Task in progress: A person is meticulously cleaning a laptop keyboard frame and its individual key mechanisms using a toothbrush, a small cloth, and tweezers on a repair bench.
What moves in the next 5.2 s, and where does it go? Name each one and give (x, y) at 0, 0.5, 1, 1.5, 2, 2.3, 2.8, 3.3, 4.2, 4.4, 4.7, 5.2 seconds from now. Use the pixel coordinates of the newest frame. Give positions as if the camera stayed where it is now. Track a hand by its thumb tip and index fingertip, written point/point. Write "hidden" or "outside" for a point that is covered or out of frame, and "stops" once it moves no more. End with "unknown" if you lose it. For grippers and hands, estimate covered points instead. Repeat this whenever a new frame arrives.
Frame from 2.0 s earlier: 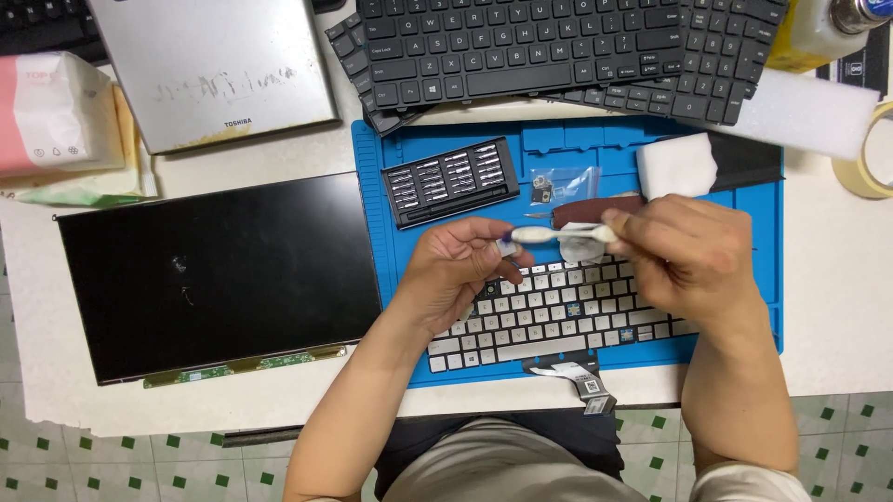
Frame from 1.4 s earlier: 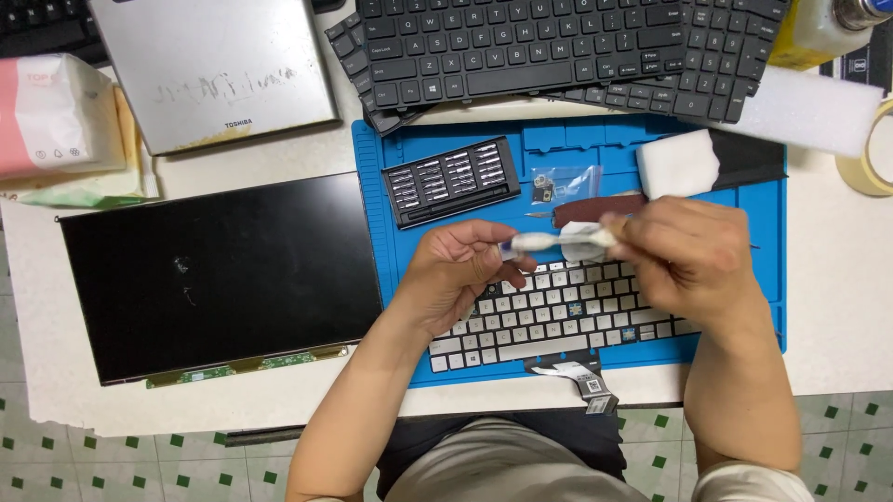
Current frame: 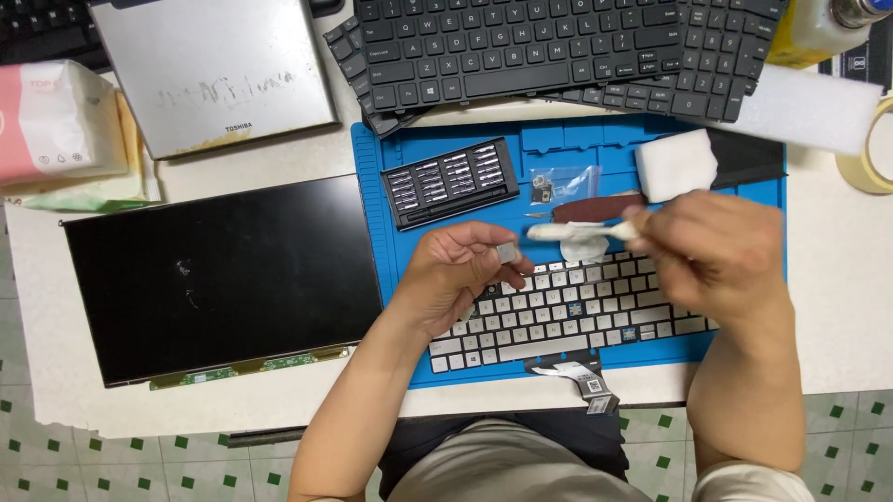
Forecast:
blue and white toothbrush: (622, 231) (596, 247) (595, 251) (608, 246) (604, 263) (619, 259) (623, 259) (609, 267) (612, 268) (638, 253) (640, 239) (660, 209)
left hand: (501, 256)/(515, 240) (508, 263)/(518, 242) (502, 263)/(516, 241) (502, 260)/(515, 241) (494, 256)/(508, 236) (492, 258)/(504, 238) (501, 266)/(513, 246) (501, 262)/(510, 241) (503, 264)/(512, 243) (506, 264)/(518, 244) (513, 265)/(520, 216) (498, 261)/(516, 229)
right hand: (631, 224)/(638, 240) (608, 245)/(608, 247) (589, 249)/(599, 251) (607, 247)/(608, 246) (604, 254)/(626, 270) (623, 250)/(641, 262) (639, 258)/(628, 250) (627, 254)/(614, 260) (626, 261)/(616, 262) (645, 259)/(645, 251) (644, 242)/(641, 231) (659, 212)/(663, 209)

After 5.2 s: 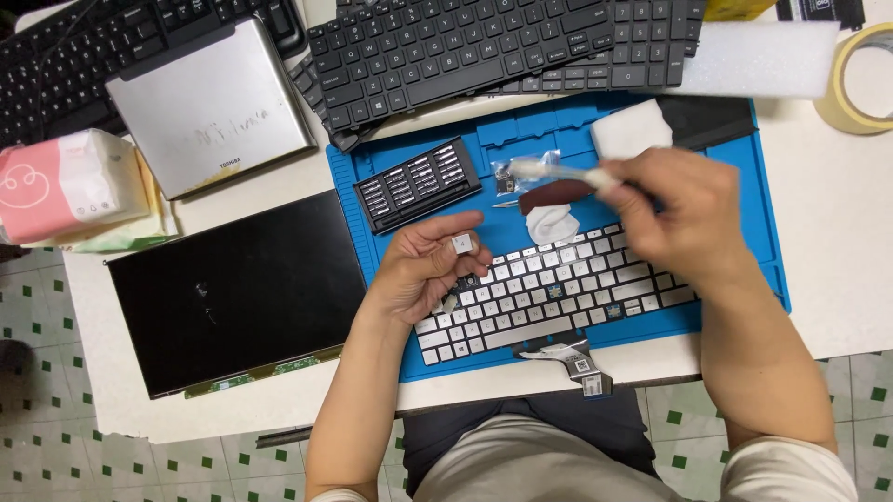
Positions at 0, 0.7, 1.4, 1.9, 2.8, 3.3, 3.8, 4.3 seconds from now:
blue and white toothbrush: (599, 179) (539, 239) (567, 221) (576, 206) (760, 164) (739, 194) (739, 194) hidden
silver keycap: (462, 243) (461, 240) (464, 243) (468, 247) (469, 237) (466, 236) (441, 227) (364, 205)
left hand: (459, 249)/(477, 218) (458, 246)/(469, 226) (458, 249)/(469, 231) (462, 251)/(476, 236) (464, 239)/(480, 226) (462, 241)/(471, 216) (439, 235)/(447, 207) (364, 211)/(367, 183)
right hand: (597, 181)/(604, 178) (540, 232)/(554, 238) (575, 216)/(578, 224) (580, 195)/(582, 204) (756, 169)/(767, 156) (541, 259)/(531, 234) (740, 194)/(730, 161) unknown

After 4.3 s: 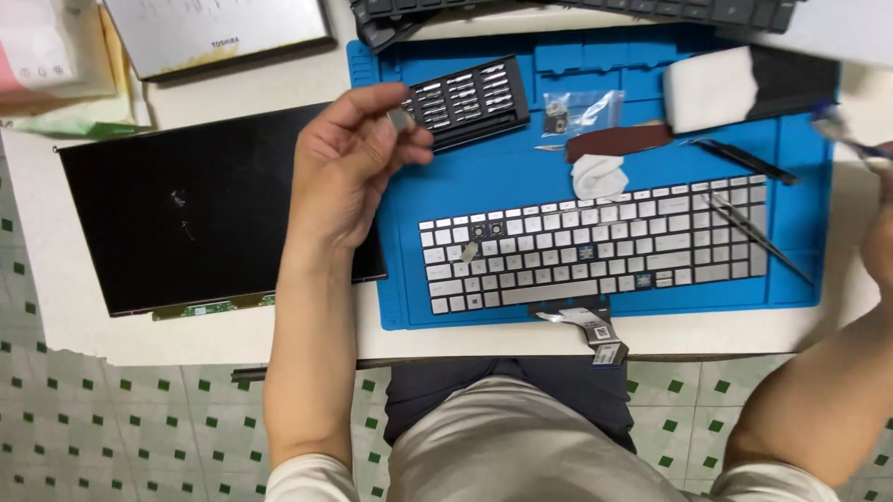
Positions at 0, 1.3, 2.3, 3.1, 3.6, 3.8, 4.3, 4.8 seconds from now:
blue and white toothbrush: hidden (566, 217) (583, 205) (566, 219) (551, 216) (545, 220) (567, 220) (558, 224)
silver keycap: (399, 120) (361, 102) (365, 101) stops
left hand: (399, 127)/(405, 92) (360, 108)/(364, 74) (367, 108)/(369, 76) stops

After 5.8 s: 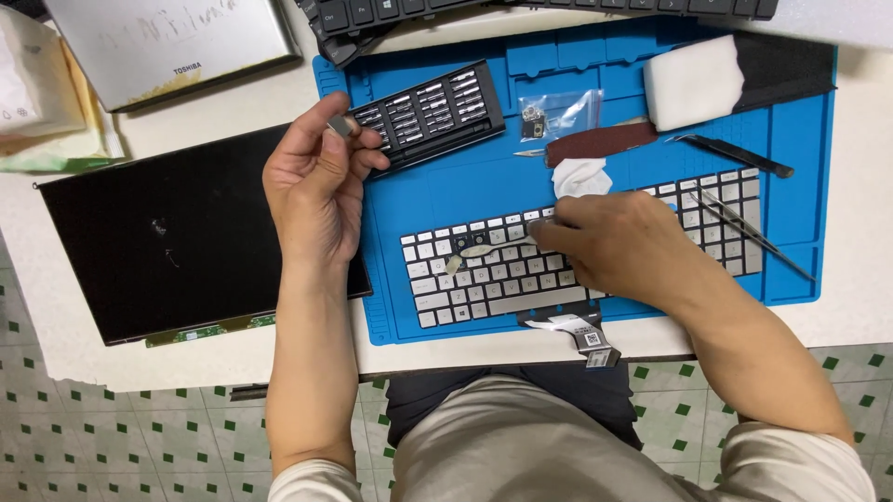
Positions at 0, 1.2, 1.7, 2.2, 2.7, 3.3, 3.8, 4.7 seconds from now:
blue and white toothbrush: (539, 236) (552, 224) (541, 224) (530, 231) (532, 241) (552, 227) (562, 235) (542, 158)
silver keycap: (339, 125) (339, 123) (340, 125) (342, 126) (343, 127) (342, 126) (343, 126) (447, 223)
left hand: (339, 133)/(341, 97) (339, 131)/(341, 95) (341, 133)/(342, 97) (342, 134)/(344, 98) (343, 132)/(346, 98) (342, 133)/(344, 97) (341, 132)/(335, 94) (446, 222)/(465, 155)
right hand: (571, 240)/(548, 232) (586, 229)/(557, 227) (574, 244)/(546, 223) (562, 246)/(532, 228) (566, 243)/(536, 231) (588, 230)/(559, 224) (605, 226)/(578, 232) (461, 244)/(452, 211)

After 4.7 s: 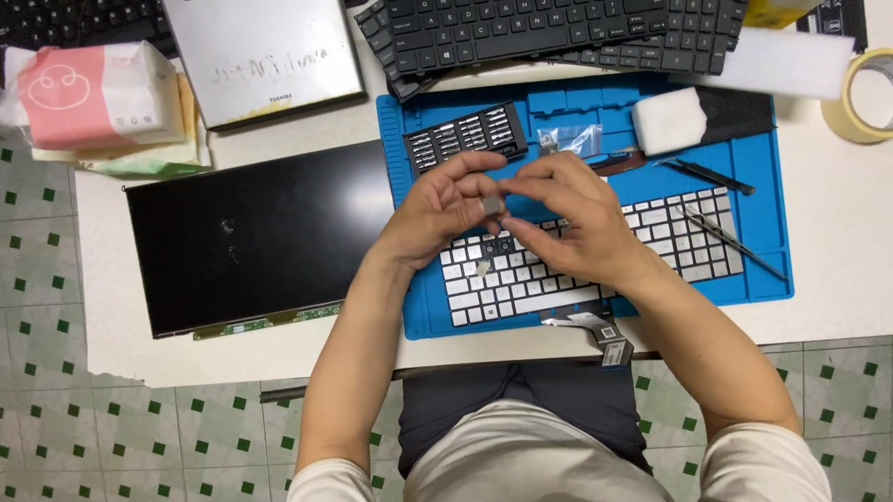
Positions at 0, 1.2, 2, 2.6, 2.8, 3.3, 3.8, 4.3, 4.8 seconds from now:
blue and white toothbrush: (593, 166) (593, 166) (593, 166) (593, 166) (593, 166) (593, 166) (593, 166) (593, 166) (550, 162)
silver keycap: (493, 205) (512, 240) stops
left hand: (489, 208)/(502, 160) (462, 268)/(483, 253) (473, 278)/(507, 248) (473, 267)/(506, 245) (475, 267)/(506, 247) (478, 261)/(507, 247) (450, 273)/(478, 240) (440, 282)/(466, 266) (444, 283)/(469, 272)
right hand: (505, 219)/(500, 190) (519, 244)/(514, 236) (514, 244)/(509, 237) (528, 249)/(512, 246) (533, 247)/(513, 243) (523, 253)/(516, 251) (544, 245)/(523, 238) (529, 253)/(508, 245) (562, 180)/(545, 170)

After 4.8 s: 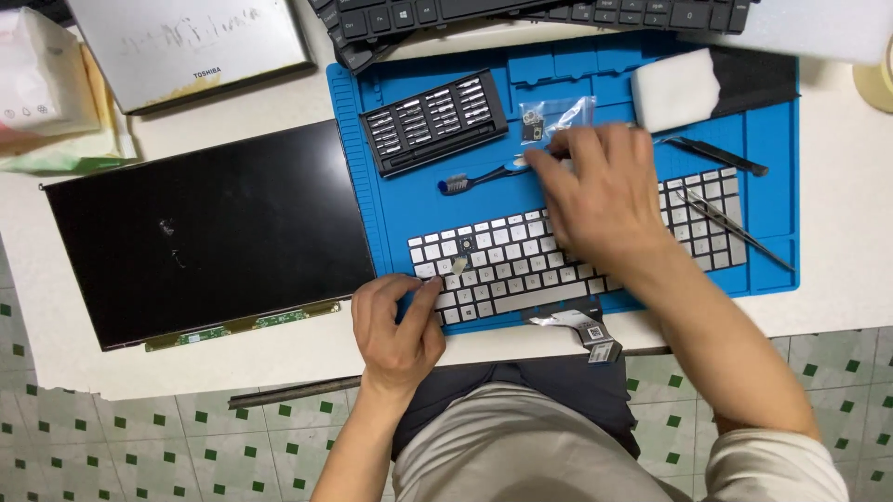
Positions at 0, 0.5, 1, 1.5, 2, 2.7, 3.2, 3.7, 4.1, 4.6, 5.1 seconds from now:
blue and white toothbrush: (532, 159) (699, 177) (593, 254) (579, 272) (579, 276) (583, 273) (577, 275) stops
right hand: (548, 173)/(528, 162) (635, 206)/(624, 188) (546, 229)/(534, 246) (530, 244)/(521, 265) (531, 254)/(517, 262) (535, 246)/(519, 254) (530, 247)/(514, 256) (535, 250)/(518, 263) (540, 245)/(521, 257) (534, 251)/(523, 252) (536, 254)/(521, 260)

